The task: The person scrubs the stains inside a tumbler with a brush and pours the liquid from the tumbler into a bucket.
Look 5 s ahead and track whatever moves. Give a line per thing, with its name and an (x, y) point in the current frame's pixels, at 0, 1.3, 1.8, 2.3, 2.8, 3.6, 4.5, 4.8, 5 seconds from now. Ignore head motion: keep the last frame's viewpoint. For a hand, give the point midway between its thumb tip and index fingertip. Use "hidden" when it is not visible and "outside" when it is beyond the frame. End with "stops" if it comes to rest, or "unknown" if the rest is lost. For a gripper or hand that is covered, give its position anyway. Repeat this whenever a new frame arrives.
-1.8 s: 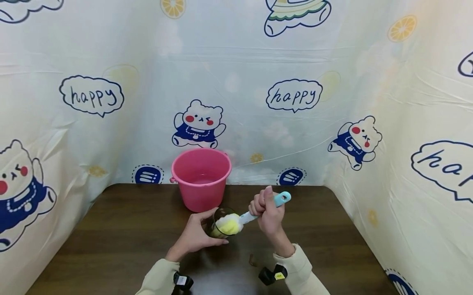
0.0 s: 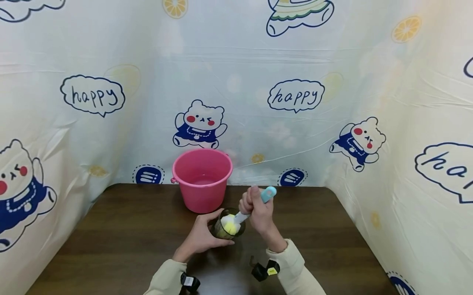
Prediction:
sponge brush with light blue handle: (247, 211) (249, 202) (249, 207) (248, 205) (250, 202) (246, 204) (250, 199) stops
right hand: (250, 195) (252, 186) (254, 191) (252, 188) (256, 186) (249, 185) (256, 182) stops

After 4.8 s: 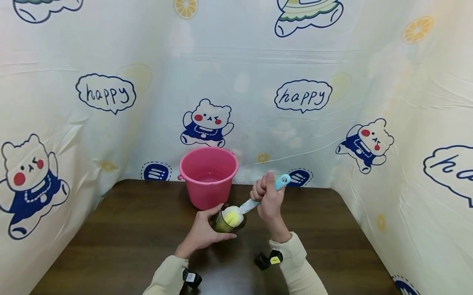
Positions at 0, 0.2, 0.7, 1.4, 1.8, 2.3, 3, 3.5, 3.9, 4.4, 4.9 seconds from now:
sponge brush with light blue handle: (255, 200) (256, 199) (258, 203) (258, 211) (258, 206) (258, 202) (256, 204) (260, 202) (260, 208) (259, 207) (260, 204)
left hand: (225, 218) (224, 219) (223, 220) (221, 225) (223, 228) (226, 224) (223, 218) stops
right hand: (263, 182) (264, 182) (268, 188) (268, 195) (268, 190) (265, 186) (265, 191) (272, 189) (270, 192) (267, 192) (269, 187)

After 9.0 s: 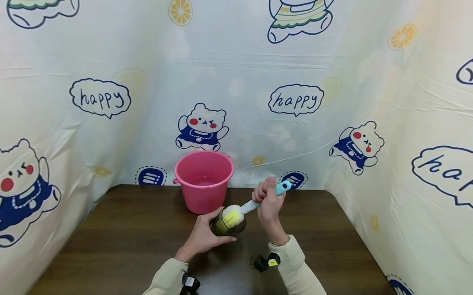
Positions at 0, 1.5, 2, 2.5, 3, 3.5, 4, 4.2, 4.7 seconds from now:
sponge brush with light blue handle: (256, 202) (254, 198) (257, 197) (251, 205) (254, 203) (253, 202) (250, 206) (251, 206) (248, 209)
right hand: (263, 187) (259, 181) (270, 181) (255, 188) (260, 189) (261, 186) (257, 191) stops

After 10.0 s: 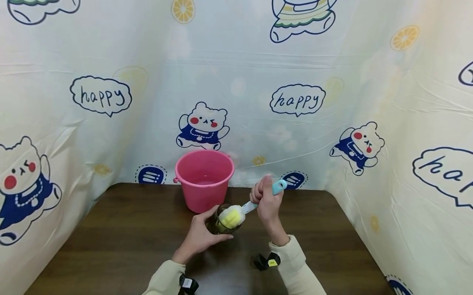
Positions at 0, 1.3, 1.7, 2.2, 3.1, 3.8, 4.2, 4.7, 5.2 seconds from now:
right hand: (259, 186) (248, 185) (250, 188) (256, 182) (252, 182) (256, 183) (254, 182) (251, 180) (257, 183)

